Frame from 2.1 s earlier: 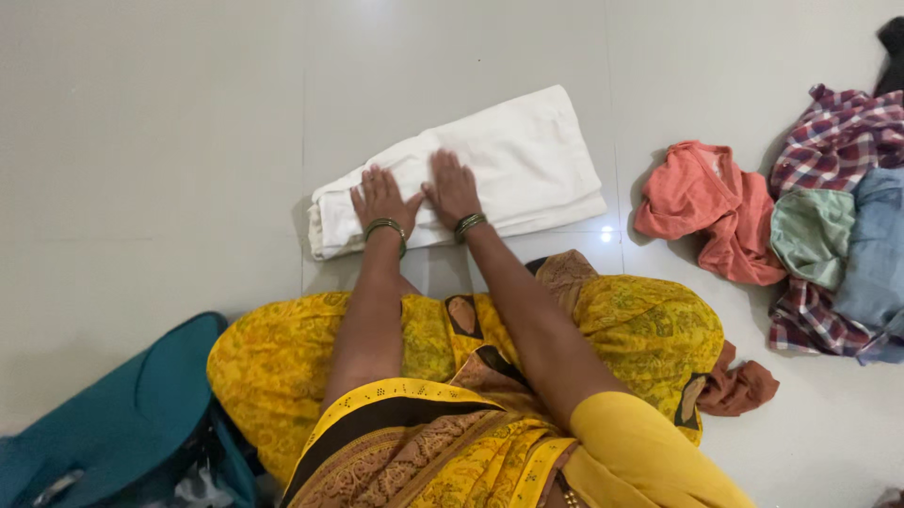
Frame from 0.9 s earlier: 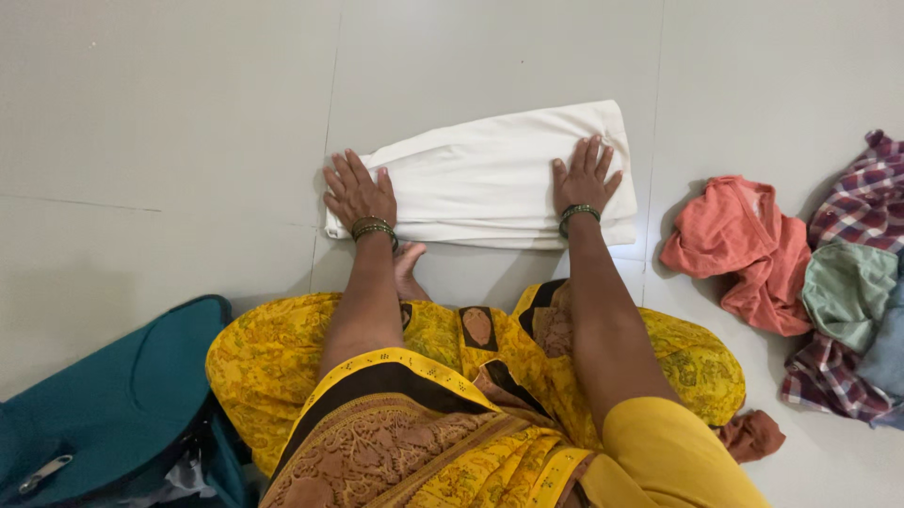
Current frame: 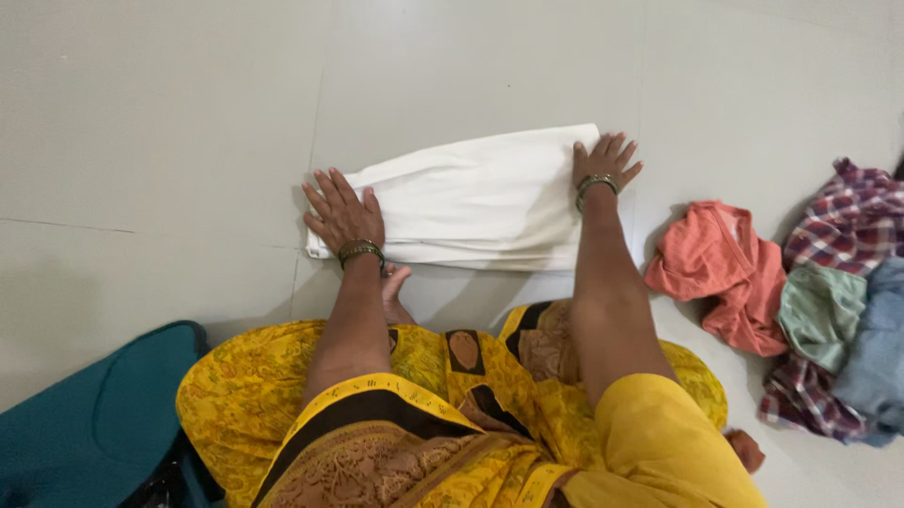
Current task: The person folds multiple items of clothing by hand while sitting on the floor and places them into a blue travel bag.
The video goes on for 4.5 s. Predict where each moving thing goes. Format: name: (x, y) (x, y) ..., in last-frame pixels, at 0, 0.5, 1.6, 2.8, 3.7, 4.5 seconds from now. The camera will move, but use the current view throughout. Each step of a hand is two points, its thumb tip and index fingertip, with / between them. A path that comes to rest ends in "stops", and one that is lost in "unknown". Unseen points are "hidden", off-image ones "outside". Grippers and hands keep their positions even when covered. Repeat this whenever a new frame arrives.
left hand: (366, 189)/(329, 169) (367, 188)/(330, 167) (377, 188)/(340, 167) (345, 219)/(322, 211) (325, 237)/(320, 236) (313, 228)/(307, 228)
right hand: (573, 142)/(605, 127) (469, 195)/(496, 169) (604, 183)/(638, 173) (589, 216)/(584, 228) (580, 248)/(625, 236) (577, 235)/(624, 225)

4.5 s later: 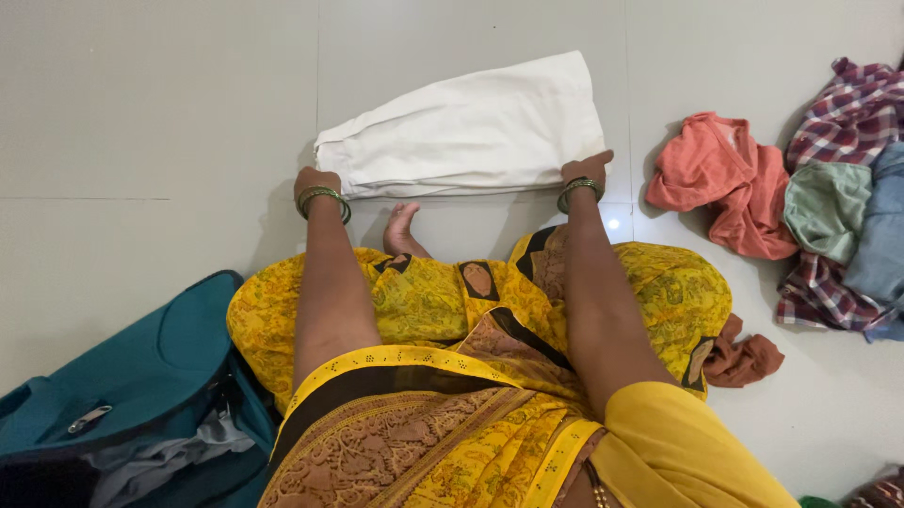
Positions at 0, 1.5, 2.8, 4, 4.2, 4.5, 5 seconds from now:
white trousers: (466, 134) (466, 129) (467, 131) (439, 131) (444, 128) (490, 125) (495, 131)
left hand: (326, 178)/(320, 179) (345, 175)/(307, 175) (345, 173)/(309, 176) (329, 131)/(315, 133) (345, 119)/(326, 124) (463, 91)/(440, 91) (416, 153)/(403, 160)
right hand: (575, 165)/(619, 150) (559, 79)/(593, 69) (538, 97)/(568, 76) (453, 147)/(483, 117) (441, 165)/(458, 130) (507, 132)/(521, 124) (548, 139)/(561, 149)

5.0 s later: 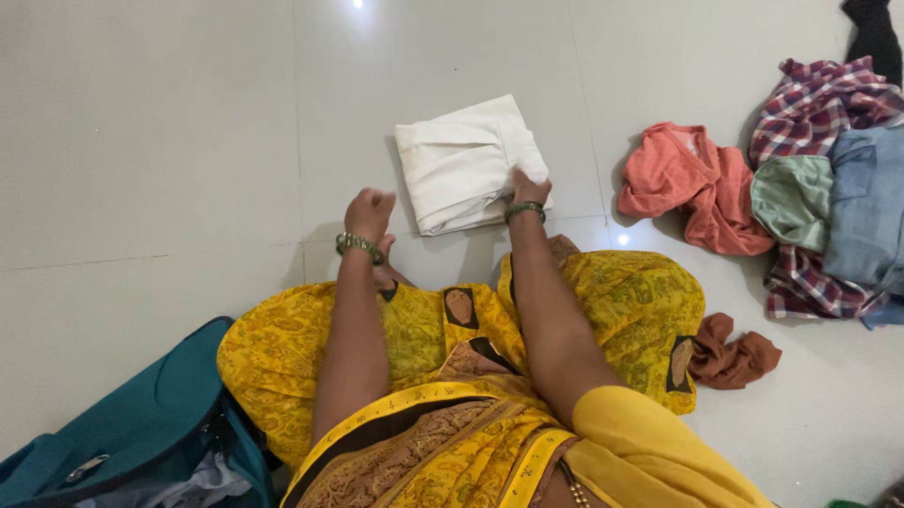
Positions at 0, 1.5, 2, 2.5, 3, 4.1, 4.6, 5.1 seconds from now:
white trousers: (469, 164) (483, 183) (476, 190) (459, 203) (459, 202) (434, 194) (443, 199) (442, 198)
left hand: (393, 195)/(383, 204) (478, 208)/(462, 179) (477, 224)/(451, 198) (476, 219)/(470, 193) (473, 191)/(457, 162) (401, 192)/(361, 170) (452, 207)/(450, 180) (449, 205)/(438, 177)
right hand: (521, 163)/(538, 170) (469, 194)/(480, 166) (464, 192)/(477, 162) (443, 250)/(452, 202) (440, 245)/(451, 201) (459, 185)/(471, 152) (450, 202)/(457, 176) (448, 204)/(461, 174)

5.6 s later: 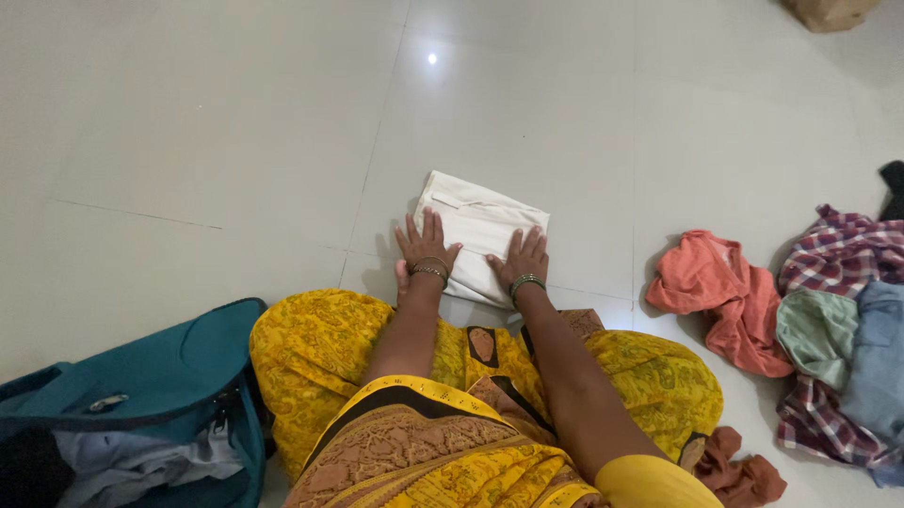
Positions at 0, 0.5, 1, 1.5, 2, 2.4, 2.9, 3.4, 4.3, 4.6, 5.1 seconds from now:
left hand: (460, 245)/(436, 212) (503, 313)/(491, 278) (454, 257)/(449, 241) (471, 236)/(460, 228) (468, 232)/(468, 227) (463, 224)/(462, 223) (446, 217)/(457, 223) (426, 216)/(450, 224) (401, 217)/(426, 213) (428, 222)/(429, 223) (446, 245)/(411, 240)
right hand: (488, 254)/(521, 228) (497, 270)/(528, 259) (494, 285)/(484, 263) (508, 233)/(511, 228) (533, 220)/(529, 210) (527, 219)/(529, 214) (540, 218)/(525, 214) (549, 221)/(530, 219) (552, 222)/(538, 218) (518, 235)/(523, 231) (502, 254)/(543, 248)

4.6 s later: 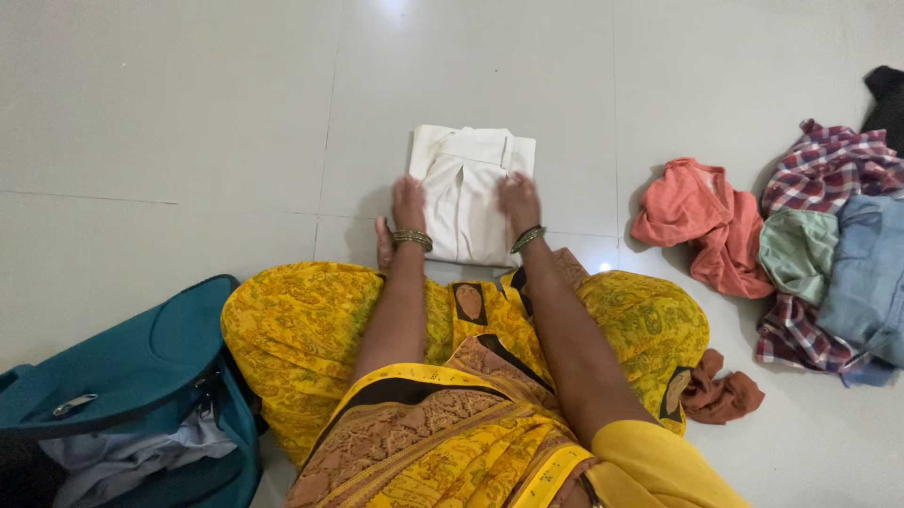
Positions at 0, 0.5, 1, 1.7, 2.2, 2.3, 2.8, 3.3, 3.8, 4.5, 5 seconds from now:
white trousers: (469, 195) (470, 197) (468, 206) (439, 221) (303, 236) (163, 300) outside (9, 497) (36, 472) (22, 468) (69, 430)
left hand: (412, 178)/(413, 179) (433, 201)/(396, 198) (446, 208)/(432, 190) (474, 266)/(464, 239) (398, 352)/(403, 323) (394, 360)/(402, 335) (409, 367)/(410, 358) (378, 355)/(380, 348) (394, 357)/(397, 352) (163, 415)/(52, 407) (196, 398)/(142, 380)
right hand: (509, 187)/(514, 182) (493, 208)/(535, 198) (492, 208)/(501, 190) (462, 217)/(462, 207) (342, 231)/(362, 164) (253, 264)/(250, 179) outside (91, 452)/(45, 454) (155, 386)/(83, 369) (209, 429)/(196, 428) (381, 286)/(360, 273)

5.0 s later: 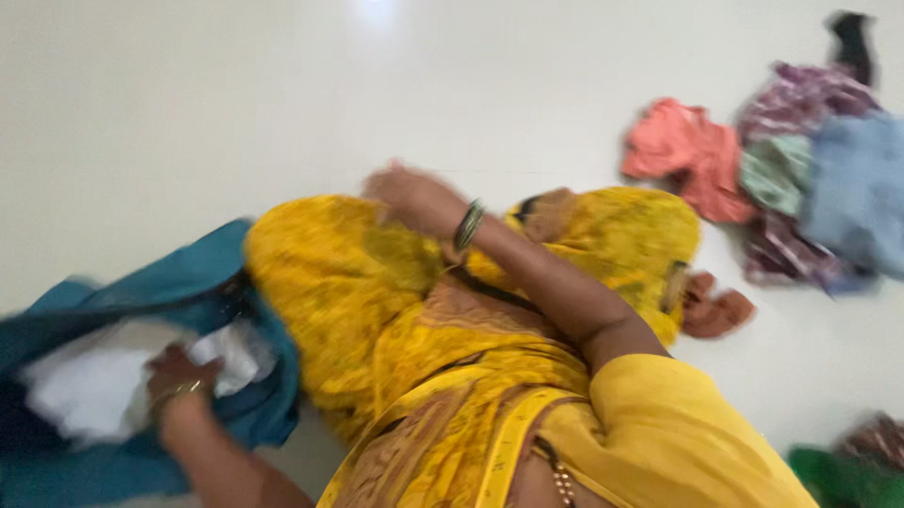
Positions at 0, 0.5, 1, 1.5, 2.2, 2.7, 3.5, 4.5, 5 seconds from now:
white trousers: (113, 378) hidden hidden hidden hidden hidden (128, 366) stops
coral pink shirt: (686, 155) (686, 155) (692, 139) (602, 124) (514, 148) (533, 141) (506, 146) (540, 27) (520, 22)
left hand: (223, 359)/(172, 347) (351, 223)/(327, 208) (402, 207)/(390, 202) (415, 203)/(409, 183) (414, 225)/(403, 223) (407, 227)/(417, 216) (399, 195)/(431, 202) (322, 69)/(327, 61) outside
right hand: (383, 211)/(363, 200) (633, 172)/(644, 157) (622, 160)/(631, 156) (465, 193)/(467, 185) (438, 220)/(435, 214) (504, 167)/(506, 148) (460, 197)/(466, 184) (691, 1)/(701, 3) unknown

